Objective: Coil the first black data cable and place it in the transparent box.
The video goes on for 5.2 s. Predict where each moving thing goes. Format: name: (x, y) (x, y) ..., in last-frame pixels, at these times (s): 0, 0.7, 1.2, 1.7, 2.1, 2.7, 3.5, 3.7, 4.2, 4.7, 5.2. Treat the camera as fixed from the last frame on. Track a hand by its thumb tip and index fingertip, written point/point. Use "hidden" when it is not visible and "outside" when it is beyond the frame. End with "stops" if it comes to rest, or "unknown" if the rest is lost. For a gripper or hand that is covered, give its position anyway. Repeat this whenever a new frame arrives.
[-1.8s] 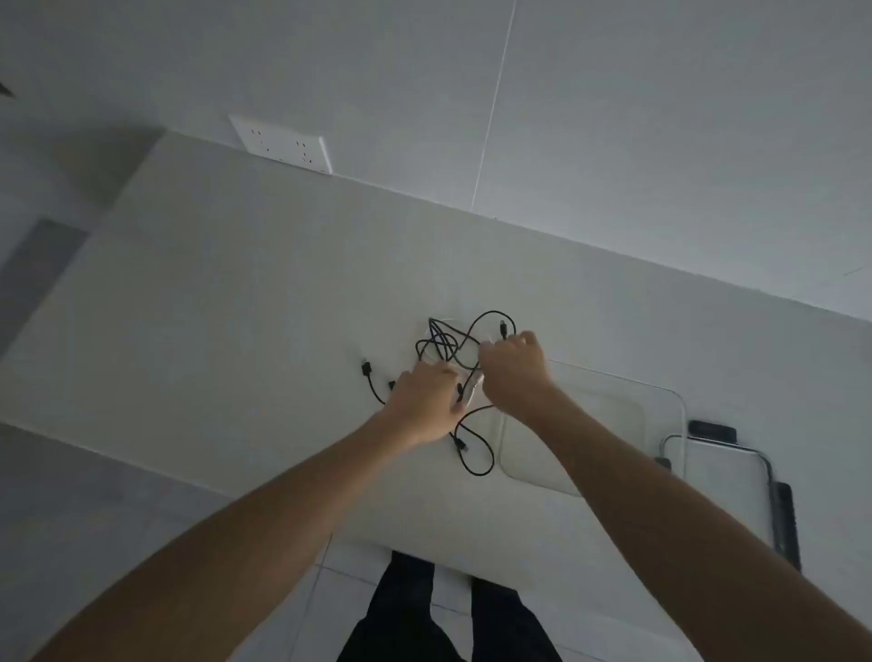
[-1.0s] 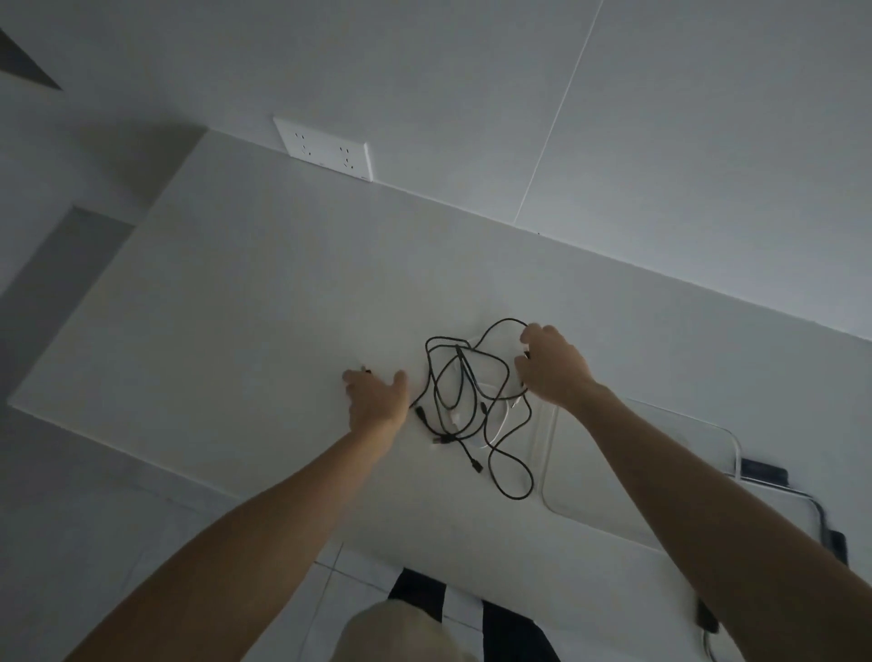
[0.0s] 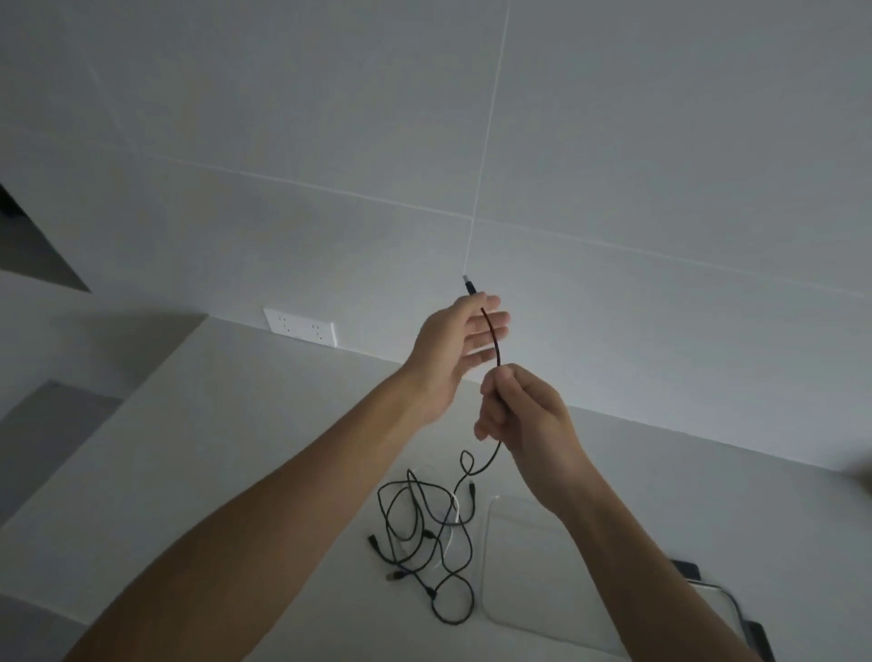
black USB data cable: (497, 362) (550, 401) (545, 399) (568, 419) (531, 378) (510, 390) (527, 349) (523, 371) (533, 392) (556, 394) (582, 408)
left hand: (482, 299)/(503, 310) (542, 322)/(570, 352) (573, 301)/(644, 348) (512, 313)/(559, 367) (517, 239)/(553, 279) (523, 344)/(556, 379) (525, 259)/(542, 264) (539, 291)/(574, 306) (546, 342)/(575, 359) (563, 351)/(594, 364) (600, 362)/(587, 345)
right hand: (502, 372)/(485, 400) (560, 416)/(542, 443) (542, 415)/(571, 447) (551, 350)/(540, 377) (527, 400)/(537, 461) (534, 312)/(557, 342) (532, 391)/(557, 452) (544, 377)/(569, 418) (563, 332)/(555, 362) (567, 428)/(555, 449) (595, 462)/(568, 454)

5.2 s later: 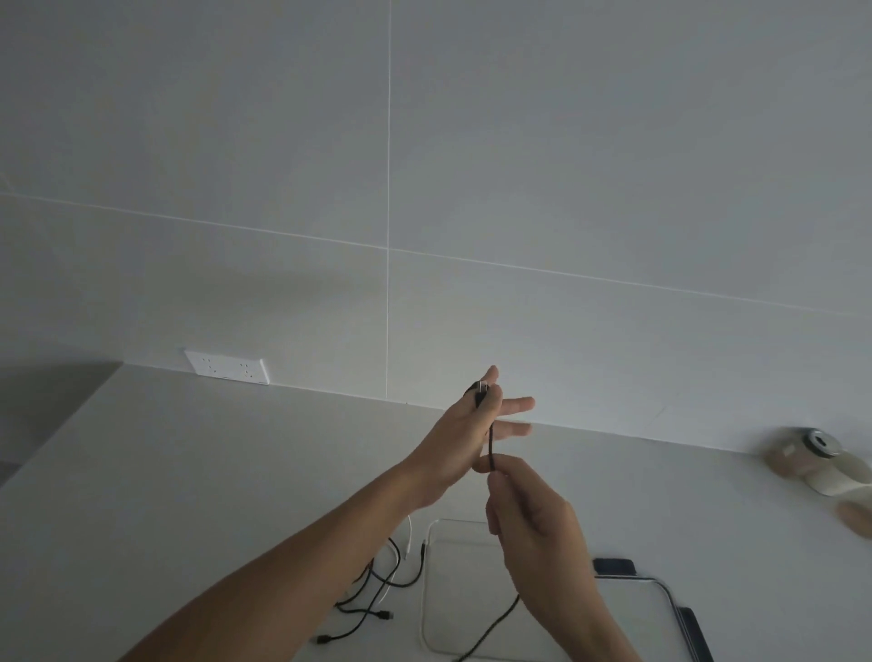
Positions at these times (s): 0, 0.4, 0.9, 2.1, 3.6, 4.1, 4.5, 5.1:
black USB data cable: (488, 426) (487, 435) (508, 427) (484, 432) (501, 448) (530, 467) (530, 488) (541, 492)
left hand: (499, 380)/(493, 364) (487, 359)/(515, 376) (493, 383)/(499, 412) (485, 380)/(508, 406) (492, 398)/(525, 407) (524, 417)/(542, 434) (536, 432)/(541, 457) (544, 431)/(548, 459)
right hand: (499, 478)/(471, 474) (521, 445)/(480, 466) (516, 441)/(515, 461) (490, 486)/(526, 523) (577, 514)/(556, 495) (589, 451)/(583, 472) (569, 450)/(571, 475) (552, 454)/(522, 452)

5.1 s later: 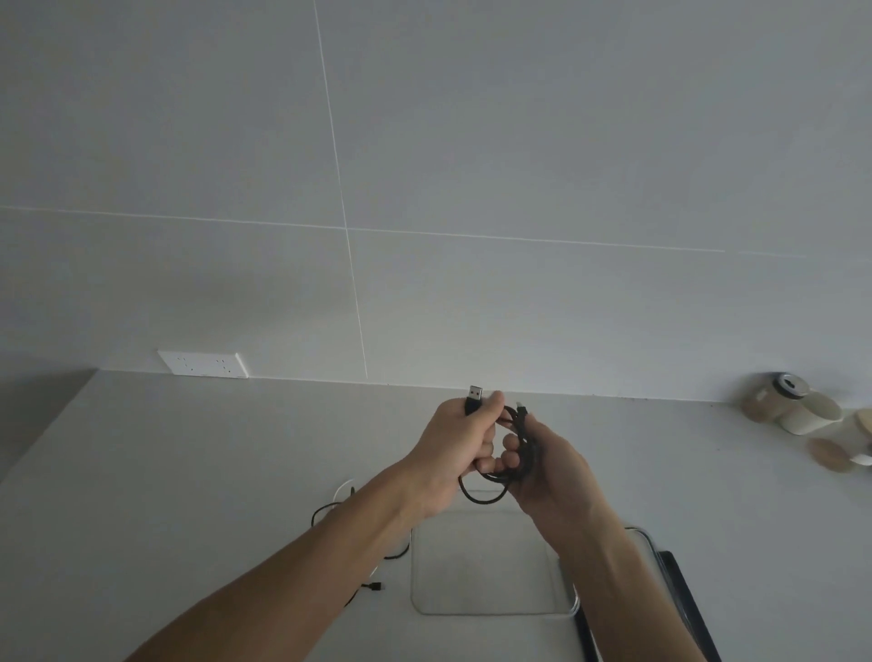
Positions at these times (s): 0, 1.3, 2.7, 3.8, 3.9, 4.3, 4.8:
black USB data cable: (507, 453) (513, 472) (507, 450) (500, 460) (498, 460) (493, 465) (499, 474)
left hand: (504, 394)/(511, 420) (529, 440)/(524, 472) (499, 409)/(483, 431) (500, 412)/(482, 435) (494, 412)/(478, 436) (494, 424)/(481, 444) (498, 425)/(478, 442)
right hand: (518, 416)/(488, 417) (532, 437)/(517, 436) (505, 436)/(500, 436) (518, 459)/(523, 465) (514, 458)/(520, 463) (495, 476)/(505, 474) (511, 436)/(504, 445)

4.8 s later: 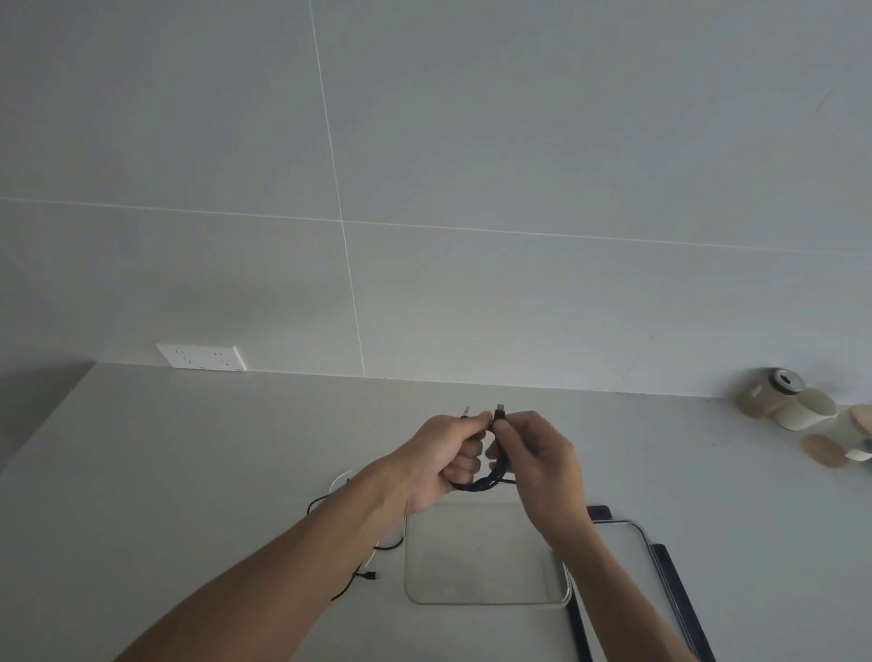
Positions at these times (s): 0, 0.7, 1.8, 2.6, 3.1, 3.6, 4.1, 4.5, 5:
black USB data cable: (490, 464) (499, 482) (474, 492) (498, 506) (504, 522) (516, 528) (507, 533) (507, 525) (507, 521)
left hand: (490, 416)/(470, 433) (504, 427)/(495, 450) (482, 434)/(475, 458) (494, 470)/(510, 491) (509, 497)/(529, 500) (520, 515)/(530, 511) (501, 529)/(515, 523) (502, 528)/(499, 514) (483, 529)/(489, 516)
right hand: (503, 427)/(496, 436) (503, 438)/(498, 455) (475, 461)/(470, 460) (501, 483)/(499, 496) (514, 513)/(517, 519) (528, 530)/(531, 529) (524, 534)/(524, 535) (522, 537)/(522, 539) (520, 541)/(533, 544)

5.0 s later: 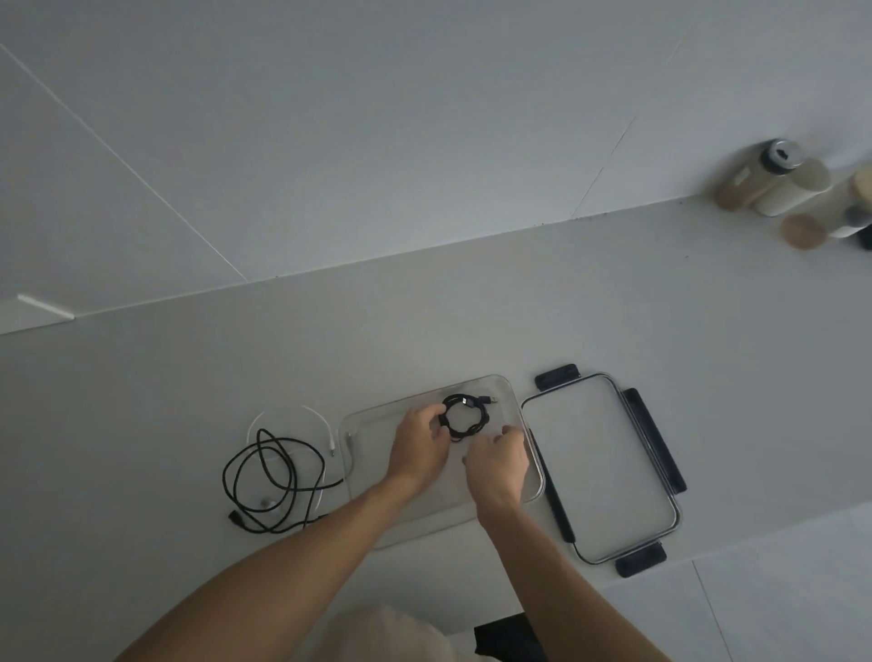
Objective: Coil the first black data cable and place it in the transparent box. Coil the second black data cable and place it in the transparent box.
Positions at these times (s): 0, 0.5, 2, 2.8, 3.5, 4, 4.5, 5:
black USB data cable: (465, 415) (454, 436) stops
black data cable: (272, 482) (272, 482) (170, 420) (209, 442) (331, 532) (258, 486) (228, 459) (255, 384)
left hand: (439, 432)/(444, 412) (410, 411)/(425, 414) (157, 430)/(214, 429) (57, 414)/(62, 420) (202, 406)/(228, 383) (215, 356)/(241, 322) (78, 292)/(214, 284) (250, 373)/(319, 415)
right hand: (481, 439)/(497, 429) (470, 414)/(460, 412) (135, 429)/(120, 458) (338, 421)/(338, 460) (380, 322)/(372, 385) (244, 458)/(260, 480) (260, 475)/(285, 554) (249, 324)/(287, 385)

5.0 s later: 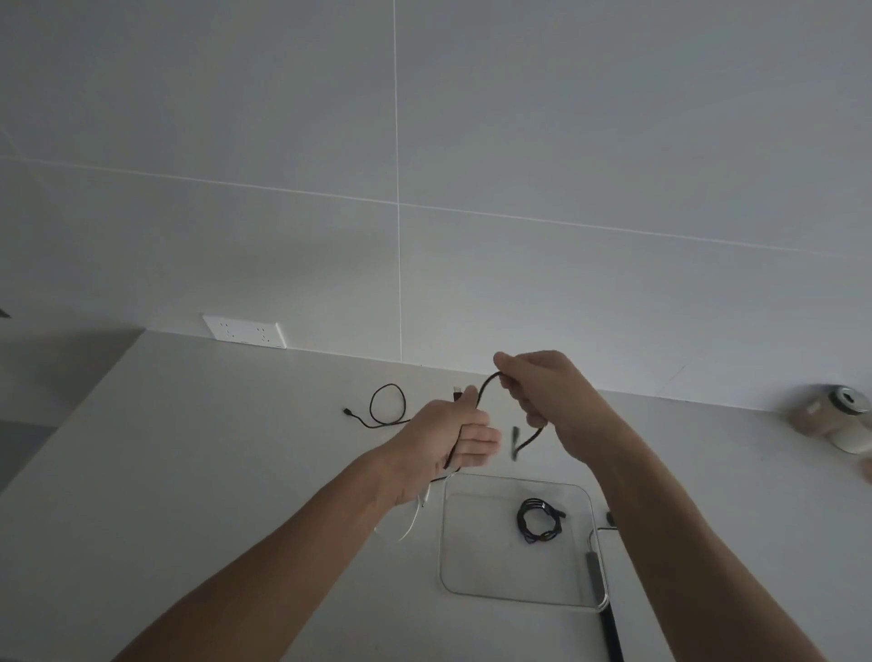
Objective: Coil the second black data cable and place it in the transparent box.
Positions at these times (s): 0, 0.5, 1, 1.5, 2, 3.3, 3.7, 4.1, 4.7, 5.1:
black data cable: (482, 389) (472, 420) (492, 461) (489, 439) (542, 448) (533, 447) (544, 451) (542, 445) (533, 446) (531, 452)
left hand: (475, 386)/(496, 426) (473, 370)/(506, 393) (523, 420)/(548, 461) (490, 388)/(519, 406) (538, 402)/(541, 429) (520, 403)/(523, 425) (533, 415)/(512, 456) (530, 403)/(527, 453) (519, 403)/(521, 439) (534, 418)/(525, 430)
right hand: (495, 358)/(508, 390) (480, 447)/(486, 481) (517, 430)/(548, 461) (495, 493)/(481, 508) (552, 459)/(551, 461) (532, 471)/(511, 460) (533, 451)/(533, 473) (548, 443)/(538, 463) (586, 439)/(562, 447) (550, 448)/(523, 450)

